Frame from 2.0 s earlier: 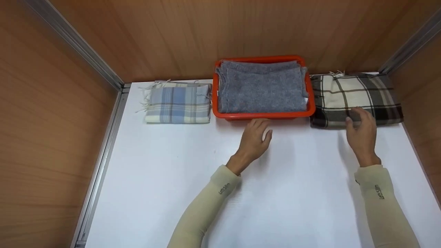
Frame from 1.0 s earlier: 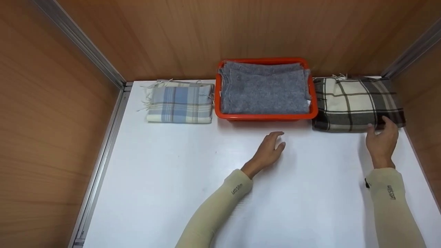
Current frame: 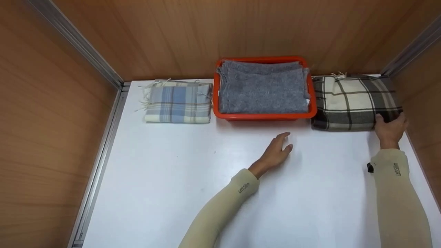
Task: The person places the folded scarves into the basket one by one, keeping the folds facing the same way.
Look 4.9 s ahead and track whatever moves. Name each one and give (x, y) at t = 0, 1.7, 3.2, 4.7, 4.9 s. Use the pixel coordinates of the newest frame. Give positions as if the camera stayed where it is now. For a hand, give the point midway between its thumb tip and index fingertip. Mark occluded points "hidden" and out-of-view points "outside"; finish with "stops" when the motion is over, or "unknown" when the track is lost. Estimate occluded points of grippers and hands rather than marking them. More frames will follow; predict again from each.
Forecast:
brown and cream plaid scarf: (356, 103) (356, 112) (355, 134) (350, 148) (349, 148)
left hand: (288, 138) (292, 141) (302, 145) (305, 153) (307, 153)
right hand: (390, 113) (382, 130) (386, 155) (396, 156) (395, 151)

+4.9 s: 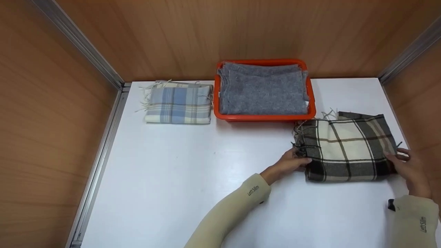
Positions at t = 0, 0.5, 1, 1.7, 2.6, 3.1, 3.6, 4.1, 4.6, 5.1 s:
brown and cream plaid scarf: (347, 149) (346, 150) (341, 156) (332, 159) (321, 161) (314, 161) (310, 161) (312, 159) (313, 154) (313, 145)
left hand: (306, 154) (304, 156) (299, 157) (291, 157) (277, 156) (271, 157) (265, 158) (263, 158) (261, 154) (257, 147)
right hand: (392, 152) (386, 154) (376, 160) (367, 164) (359, 165) (353, 168) (347, 166) (348, 164) (352, 158) (352, 150)

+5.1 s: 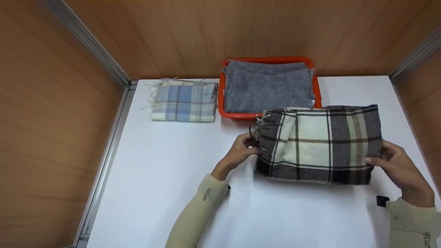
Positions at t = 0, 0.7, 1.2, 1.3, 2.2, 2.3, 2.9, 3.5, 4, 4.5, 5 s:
brown and cream plaid scarf: (318, 145) (309, 130) (303, 119) (303, 120) (302, 122) (301, 121) (301, 122) (300, 121) (300, 123) (296, 127) (295, 128)
left hand: (261, 146) (248, 134) (244, 125) (244, 124) (243, 123) (243, 123) (242, 121) (241, 118) (242, 118) (238, 120) (253, 123)
right hand: (359, 150) (351, 134) (344, 124) (344, 123) (343, 123) (343, 124) (342, 123) (341, 124) (340, 124) (338, 122) (322, 126)

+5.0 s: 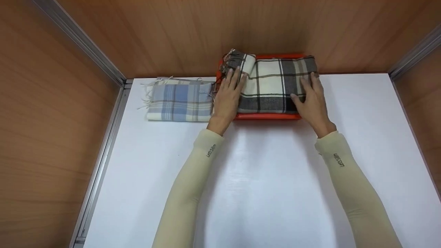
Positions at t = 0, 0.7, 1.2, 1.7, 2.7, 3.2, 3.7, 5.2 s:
left hand: (233, 83) (234, 92) (235, 95) (232, 96) (175, 109) (155, 114) (152, 115) (151, 113)
right hand: (295, 86) (289, 90) (289, 91) (292, 94) (283, 106) (269, 116) (254, 127) (239, 138)

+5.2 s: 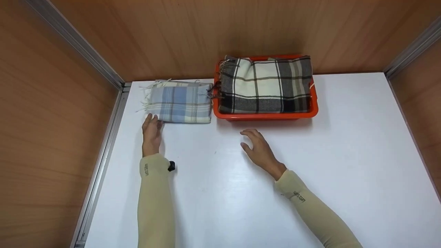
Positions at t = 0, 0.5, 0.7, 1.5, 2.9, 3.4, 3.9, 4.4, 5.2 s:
light blue plaid scarf: (179, 103) (179, 104) (178, 105) (179, 106) (179, 117) (179, 121) (181, 128) (182, 133) (191, 142)
left hand: (149, 115) (148, 119) (148, 121) (147, 122) (151, 136) (148, 141) (147, 145) (149, 149) (156, 144)
right hand: (237, 139) (235, 139) (235, 140) (230, 140) (216, 130) (210, 129) (209, 138) (211, 141) (220, 148)

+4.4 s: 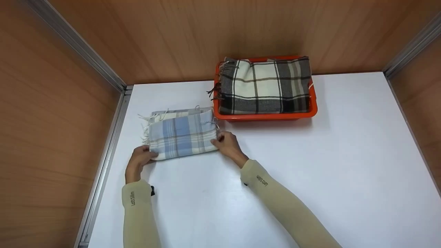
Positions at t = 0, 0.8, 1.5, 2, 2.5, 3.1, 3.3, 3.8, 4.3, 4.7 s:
light blue plaid scarf: (183, 134) (192, 143) (201, 152) (214, 152) (227, 152) (242, 153) (246, 154) (255, 153) (260, 151) (264, 145)
left hand: (151, 150) (158, 146) (170, 155) (183, 154) (195, 152) (210, 153) (214, 154) (220, 156) (223, 155) (225, 149)
right hand: (211, 142) (221, 149) (231, 157) (242, 149) (255, 150) (270, 152) (274, 153) (285, 153) (294, 148) (299, 143)

